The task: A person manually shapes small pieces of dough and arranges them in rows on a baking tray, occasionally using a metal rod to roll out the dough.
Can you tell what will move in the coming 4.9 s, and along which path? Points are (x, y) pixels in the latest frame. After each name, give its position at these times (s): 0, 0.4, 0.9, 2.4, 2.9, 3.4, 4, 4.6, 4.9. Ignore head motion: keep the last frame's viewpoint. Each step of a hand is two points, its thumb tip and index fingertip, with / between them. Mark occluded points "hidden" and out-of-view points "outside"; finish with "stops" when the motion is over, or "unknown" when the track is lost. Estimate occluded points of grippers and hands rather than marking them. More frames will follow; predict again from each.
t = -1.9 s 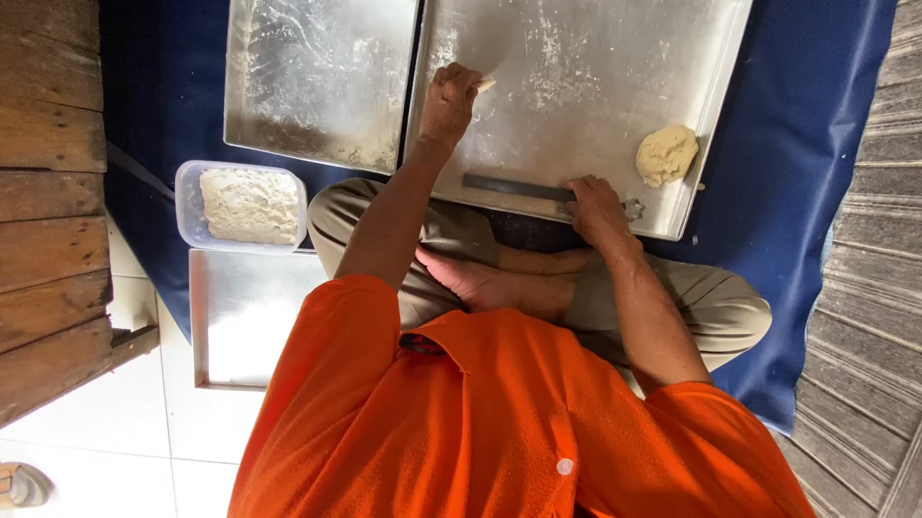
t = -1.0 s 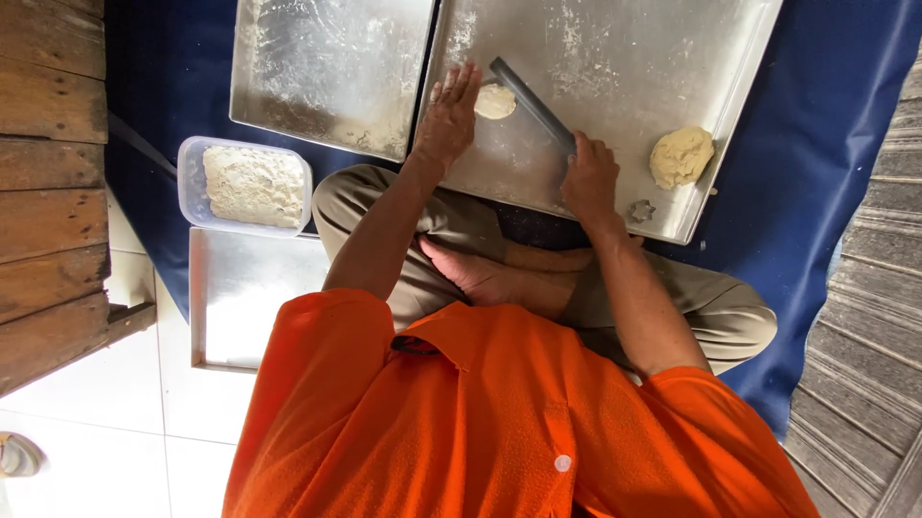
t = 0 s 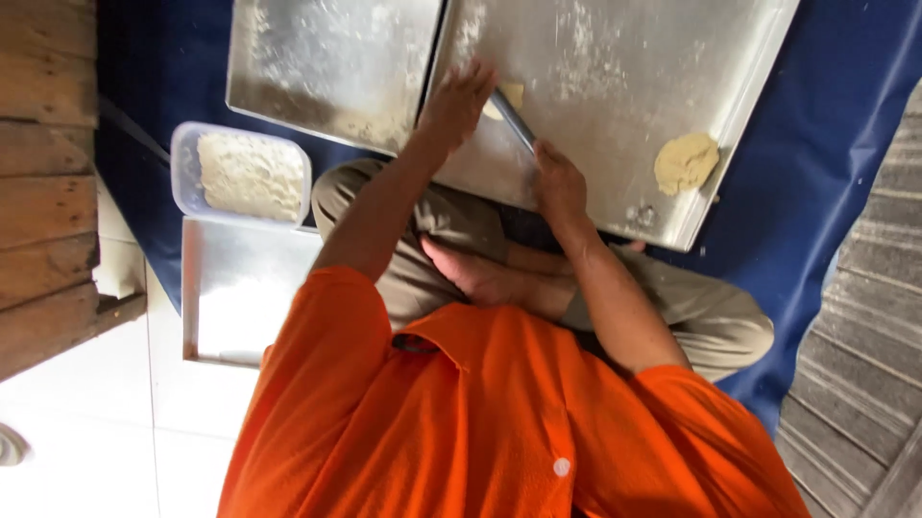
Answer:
grey rolling rod: (514, 121) (515, 123) (553, 117) stops
metal star cookie cutter: (641, 216) (641, 216) hidden (530, 133) (503, 118) stops
left hand: (470, 111)/(491, 70) (447, 118)/(472, 96) (345, 157)/(357, 125) (418, 152)/(432, 128) (479, 129)/(488, 121) (486, 127)/(490, 120) (493, 124)/(481, 126) (487, 125)/(476, 119) (487, 120)/(475, 106)
right hand: (541, 171)/(537, 143) (544, 168)/(541, 141) (641, 175)/(634, 166) (534, 150)/(544, 120) (508, 136)/(513, 114) (506, 138)/(509, 113) (515, 124)/(524, 124) stops

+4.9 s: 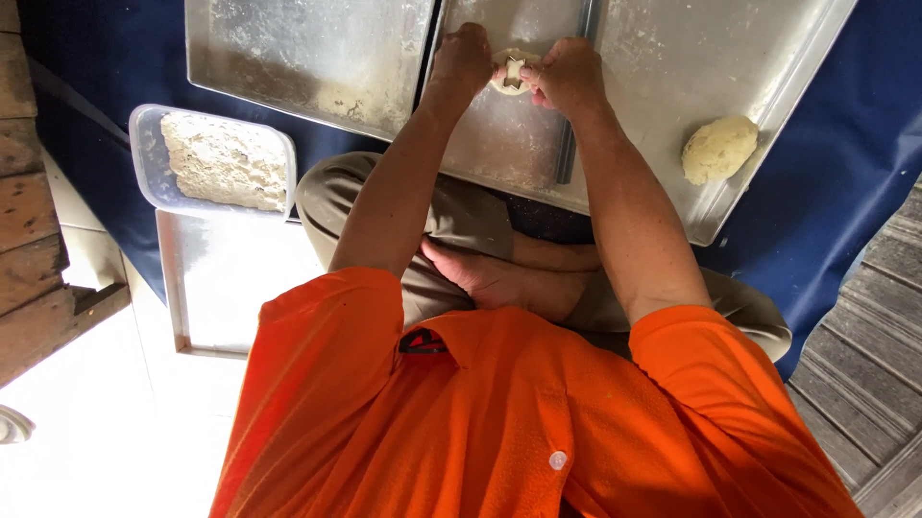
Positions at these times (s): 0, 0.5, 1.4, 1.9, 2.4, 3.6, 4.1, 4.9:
small piece of dough: (513, 72) (509, 66) (518, 81) (509, 111) (499, 137) stops
metal star cookie cutter: (513, 72) (512, 58) (514, 67) (514, 52) (512, 56) (496, 142) stops
star-shaped dough cookie: hidden hidden hidden (516, 53) (515, 59) (517, 96) (527, 36) outside
left hand: (493, 64)/(479, 46) (487, 44)/(485, 37) (497, 67)/(508, 64) (471, 61)/(509, 35) (475, 61)/(491, 55) (499, 149)/(495, 117) (477, 112)/(474, 94) (479, 103)/(492, 78)
right hand: (524, 72)/(543, 75) (515, 88)/(521, 48) (534, 62)/(532, 46) (533, 106)/(531, 104) (534, 163)/(532, 159) (539, 132)/(545, 102) (536, 52)/(537, 26) outside

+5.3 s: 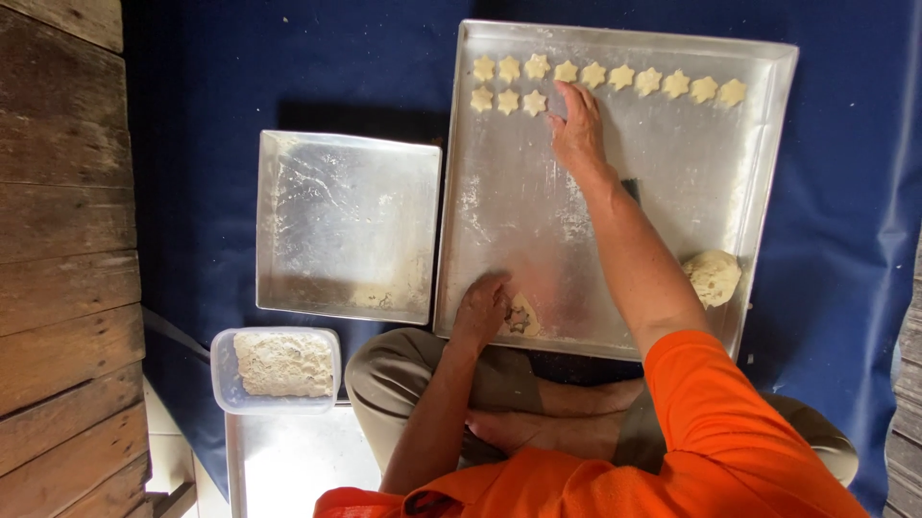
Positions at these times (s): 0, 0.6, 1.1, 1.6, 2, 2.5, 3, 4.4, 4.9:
small piece of dough: (521, 317) (521, 317) (532, 317) (535, 306) (563, 322) (608, 348) (590, 360) (688, 368) (649, 360)
metal star cookie cutter: (517, 318) (517, 318) (524, 321) (523, 332) (523, 341) (522, 354) stops
left hand: (501, 299)/(507, 277) (503, 299)/(511, 285) (519, 315)/(523, 300) (532, 315)/(526, 299) (545, 316)/(538, 293) (604, 359)/(616, 351) (586, 366)/(587, 373) (664, 300)/(680, 285) (626, 371)/(633, 337)
right hand: (554, 119)/(556, 83) (594, 304)/(580, 293) (734, 321)/(737, 317) (705, 313)/(731, 313) (712, 320)/(725, 314) (654, 353)/(646, 328) (630, 347)/(618, 343) (690, 375)/(697, 365) (625, 381)/(621, 361)

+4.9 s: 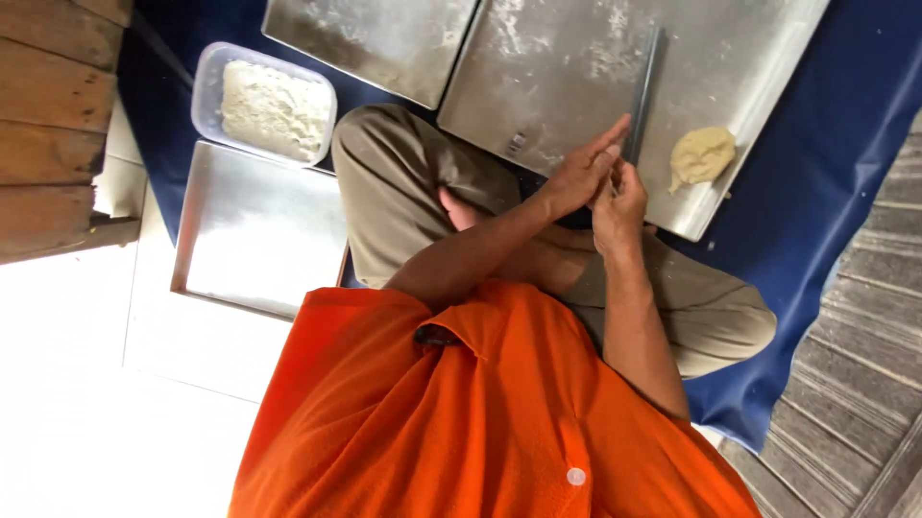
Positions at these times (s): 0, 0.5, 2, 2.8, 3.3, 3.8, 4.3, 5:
grey rolling rod: (644, 104) (644, 104) (650, 117) (658, 126) stops
small piece of dough: (625, 186) (591, 158) (550, 142) (586, 138) (582, 140) (610, 139) (605, 147) (612, 142)
left hand: (612, 153)/(626, 120) (595, 180)/(588, 139) (549, 145)/(542, 138) (579, 128)/(584, 134) (592, 143)/(591, 131) (594, 124)/(601, 116) (595, 125)/(603, 135) (606, 130)/(613, 123)
right hand: (607, 166)/(606, 154) (597, 157)/(611, 145) (622, 159)/(630, 145) (609, 137)/(613, 131) (600, 153)/(597, 136) (600, 152)/(632, 127) (631, 142)/(617, 134) (638, 145)/(650, 133)

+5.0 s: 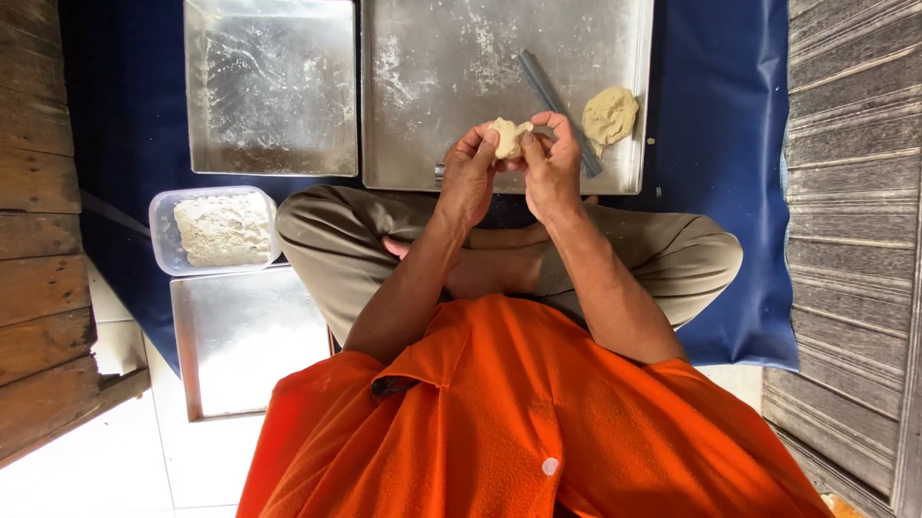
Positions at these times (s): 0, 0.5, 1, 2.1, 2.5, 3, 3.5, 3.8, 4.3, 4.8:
small piece of dough: (507, 138) (499, 145) (516, 131) (501, 129) (506, 129) (527, 140) (518, 154) (515, 150) (525, 116) (506, 137)
left hand: (496, 130)/(503, 123) (495, 143)/(499, 134) (503, 135)/(505, 110) (479, 107)/(502, 104) (508, 146)/(492, 106) (532, 158)/(520, 155) (522, 165)/(519, 141) (511, 155)/(515, 138) (515, 124)/(510, 103) (496, 135)/(498, 120)
right hand: (526, 131)/(534, 118) (500, 151)/(505, 140) (508, 145)/(516, 118) (488, 144)/(507, 108) (527, 125)/(520, 110) (535, 123)/(518, 133) (526, 118)/(506, 151) (524, 138)/(514, 142) (554, 109)/(537, 100) (523, 132)/(515, 139)

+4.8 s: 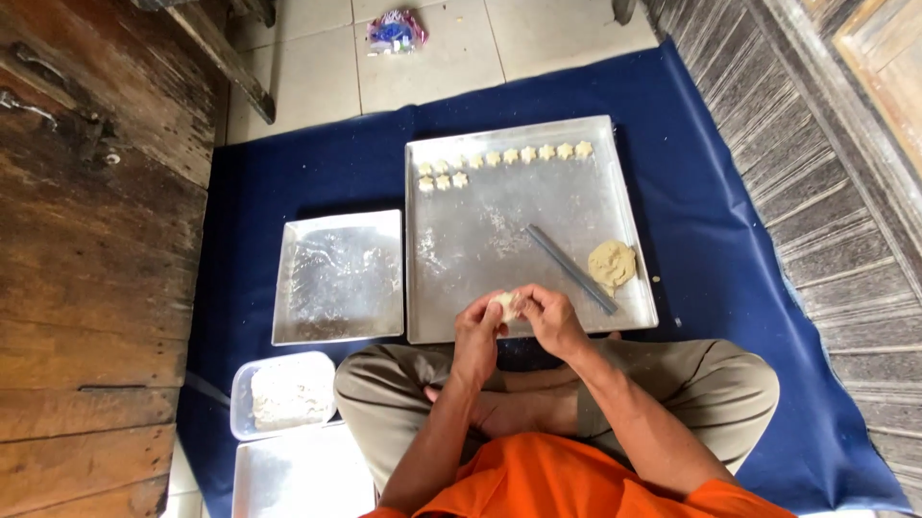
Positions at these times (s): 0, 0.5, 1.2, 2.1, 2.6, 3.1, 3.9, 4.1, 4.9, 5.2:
small piece of dough: (506, 304) (518, 293) (507, 284) (501, 285) (503, 278) (501, 292) (511, 305) (506, 297) (501, 305) (498, 295)
left hand: (497, 303)/(499, 291) (517, 307)/(499, 275) (504, 286)/(504, 280) (490, 291)/(498, 295) (499, 288)/(500, 279) (502, 300)/(497, 284) (498, 308)/(499, 293) (504, 309)/(499, 287) (507, 313)/(501, 295) (499, 300)/(494, 288)
right hand: (516, 298)/(511, 304) (516, 288)/(510, 295) (509, 296)/(508, 285) (501, 294)/(503, 268) (518, 276)/(511, 273) (508, 285)/(502, 285) (515, 302)/(518, 325) (517, 291)/(519, 308) (511, 302)/(511, 298) (497, 308)/(501, 289)

